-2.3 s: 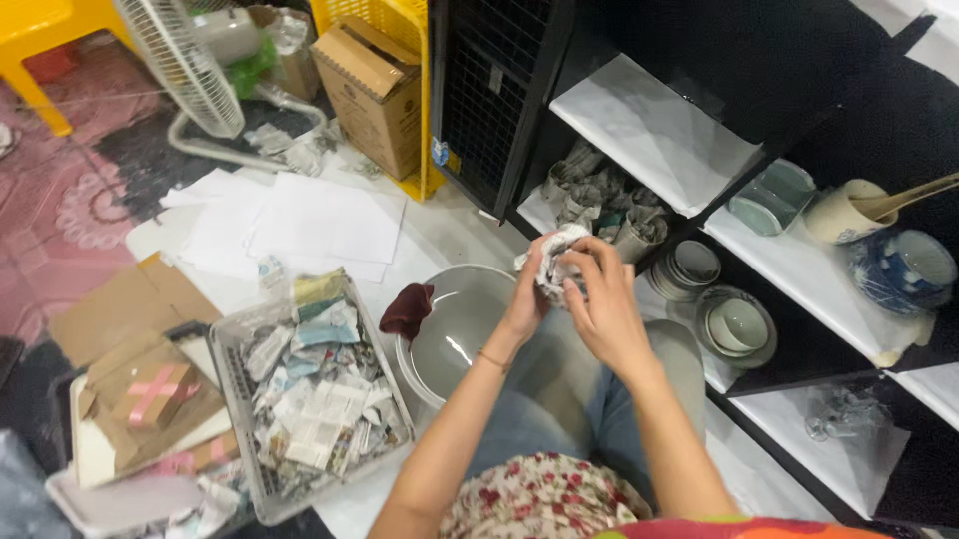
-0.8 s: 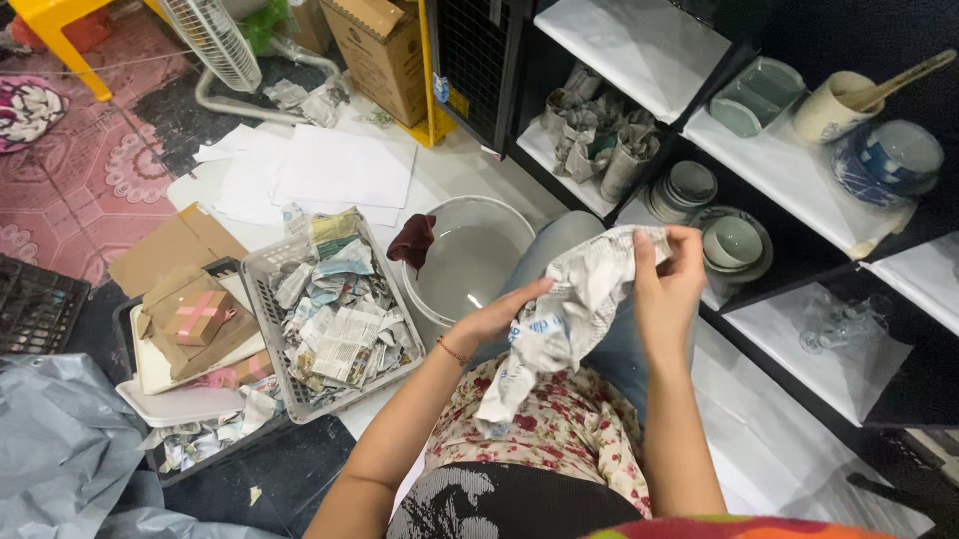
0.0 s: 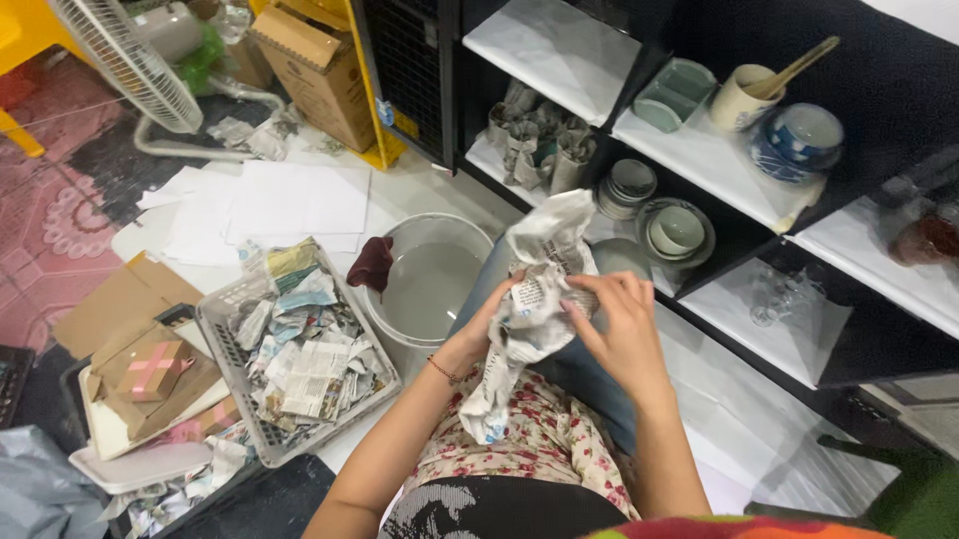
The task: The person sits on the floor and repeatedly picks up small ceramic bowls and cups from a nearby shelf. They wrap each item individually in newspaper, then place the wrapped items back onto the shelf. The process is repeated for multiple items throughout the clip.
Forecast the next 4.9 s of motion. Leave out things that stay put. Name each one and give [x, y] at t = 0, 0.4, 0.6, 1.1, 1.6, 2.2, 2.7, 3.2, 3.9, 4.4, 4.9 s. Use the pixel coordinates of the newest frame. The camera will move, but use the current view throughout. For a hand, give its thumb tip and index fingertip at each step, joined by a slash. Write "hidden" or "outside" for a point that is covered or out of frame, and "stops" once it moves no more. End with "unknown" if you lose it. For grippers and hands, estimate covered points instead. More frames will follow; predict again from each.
crumpled newspaper sheet with blue lettering: [532, 304] [552, 333] [555, 351] [595, 295] [576, 293] [663, 353] [730, 320] [746, 309] [614, 280] [664, 272] [604, 331]
small white patterned ceramic cup: hidden [537, 317] [560, 326] [597, 312] [653, 292] [867, 304] [890, 219] [893, 199] stops
left hand: [519, 276]/[553, 290] [548, 282]/[574, 294] [556, 286]/[580, 291] [571, 268]/[600, 281] [581, 270]/[577, 257] [740, 365]/[780, 297] [796, 318]/[833, 243] [774, 273]/[780, 272] [592, 285]/[611, 279] [552, 274]/[559, 272] [520, 323]/[510, 304]
right hand: [571, 310]/[577, 284] [638, 326]/[625, 329] [630, 355]/[630, 333] [603, 333]/[614, 319] [670, 325]/[674, 311] [852, 331]/[862, 336] [872, 243]/[886, 241] [847, 319]/[908, 316] [675, 314]/[690, 284] [710, 325]/[715, 319] [652, 374]/[668, 377]

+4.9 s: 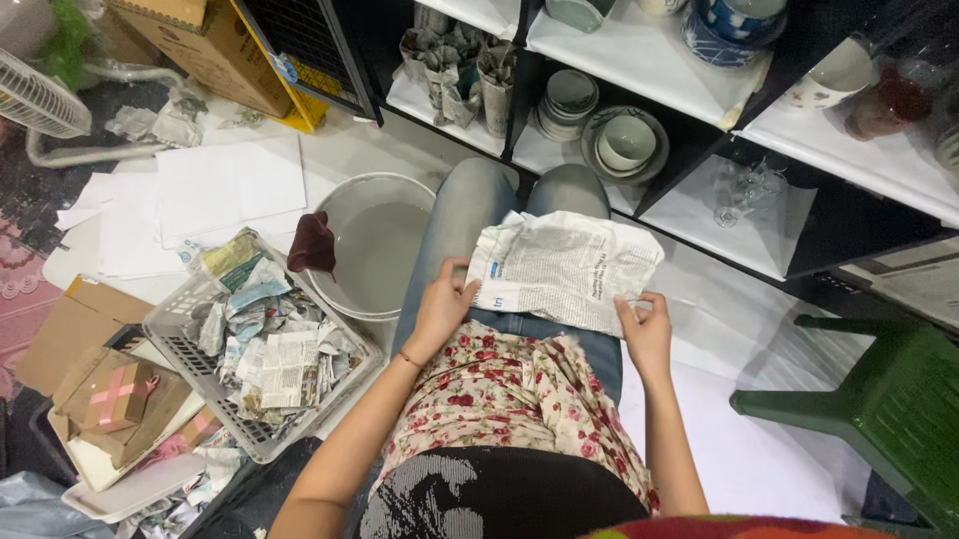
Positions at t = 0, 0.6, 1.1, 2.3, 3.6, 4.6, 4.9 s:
crumpled newspaper sheet with blue lettering: [563, 271] [558, 269] [537, 271] [420, 211] [448, 276] [460, 241] [477, 262]
left hand: [477, 283]/[463, 265] [557, 303]/[577, 271] [514, 265]/[531, 264] [374, 240]/[375, 224] [386, 237]/[382, 230] [426, 277]/[367, 204] [422, 285]/[413, 230]
right hand: [619, 302]/[636, 300] [619, 297]/[623, 284] [622, 298]/[576, 252] [465, 234]/[454, 234] [485, 250]/[505, 216] [511, 246]/[539, 197] [502, 259]/[514, 231]

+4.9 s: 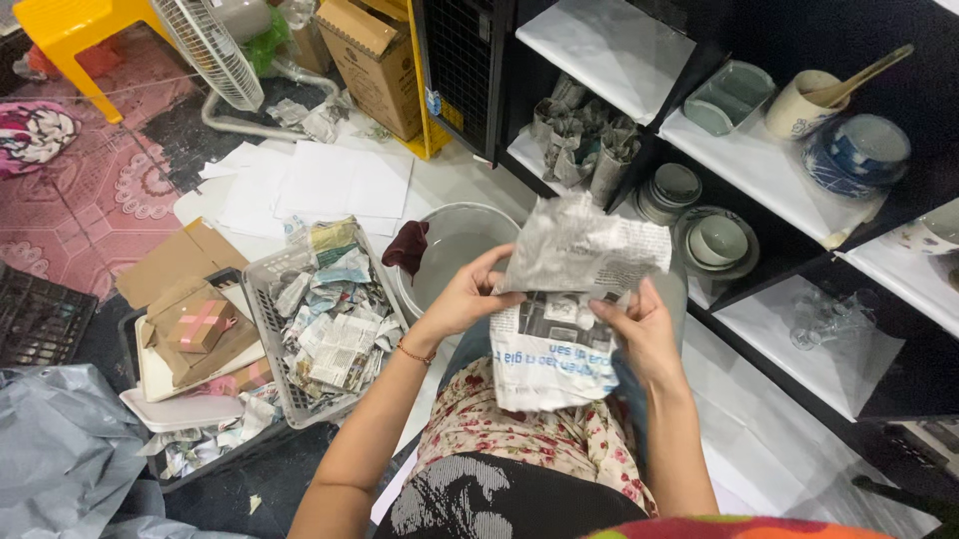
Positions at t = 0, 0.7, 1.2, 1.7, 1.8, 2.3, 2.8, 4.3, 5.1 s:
crumpled newspaper sheet with blue lettering: [569, 299] [555, 312] [530, 317] [439, 316] [420, 319] [376, 360] [337, 331] [331, 339] [331, 339]
left hand: [514, 303]/[522, 253] [508, 262]/[526, 248] [488, 306]/[504, 286] [360, 291]/[391, 283] [360, 295]/[382, 284] [344, 341]/[345, 341] [308, 349]/[293, 346] [560, 196]/[564, 157] [564, 176]/[574, 147]
right hand: [594, 304]/[609, 284] [631, 318]/[611, 324] [547, 325]/[549, 298] [459, 316]/[449, 320] [438, 323]/[423, 324] [353, 343]/[379, 345] [396, 344]/[395, 340] [602, 172]/[616, 135] [565, 194]/[570, 193]

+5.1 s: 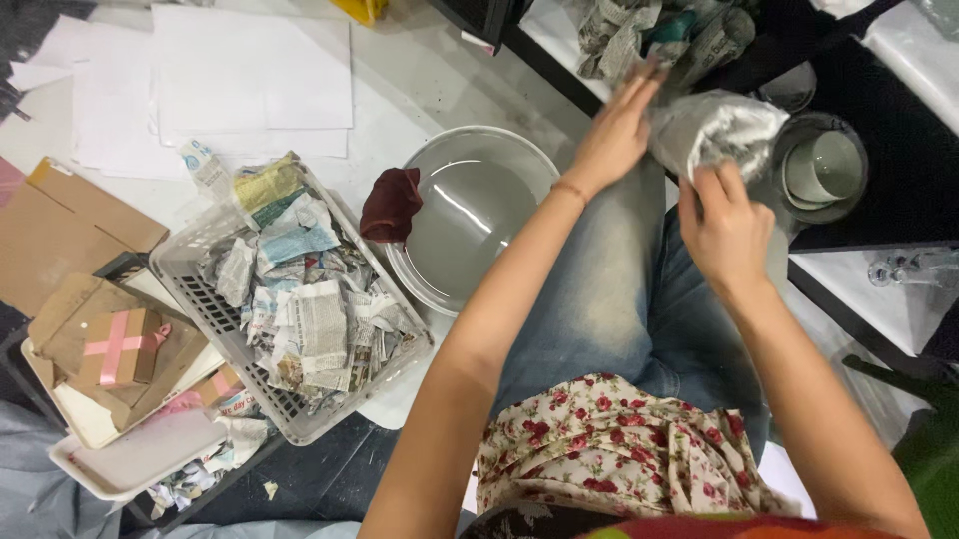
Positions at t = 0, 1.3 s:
tall newspaper-wrapped ceramic item: [716, 135] [804, 340]
left hand: [646, 118]/[665, 71] [754, 407]/[767, 342]
right hand: [683, 183]/[694, 183] outside

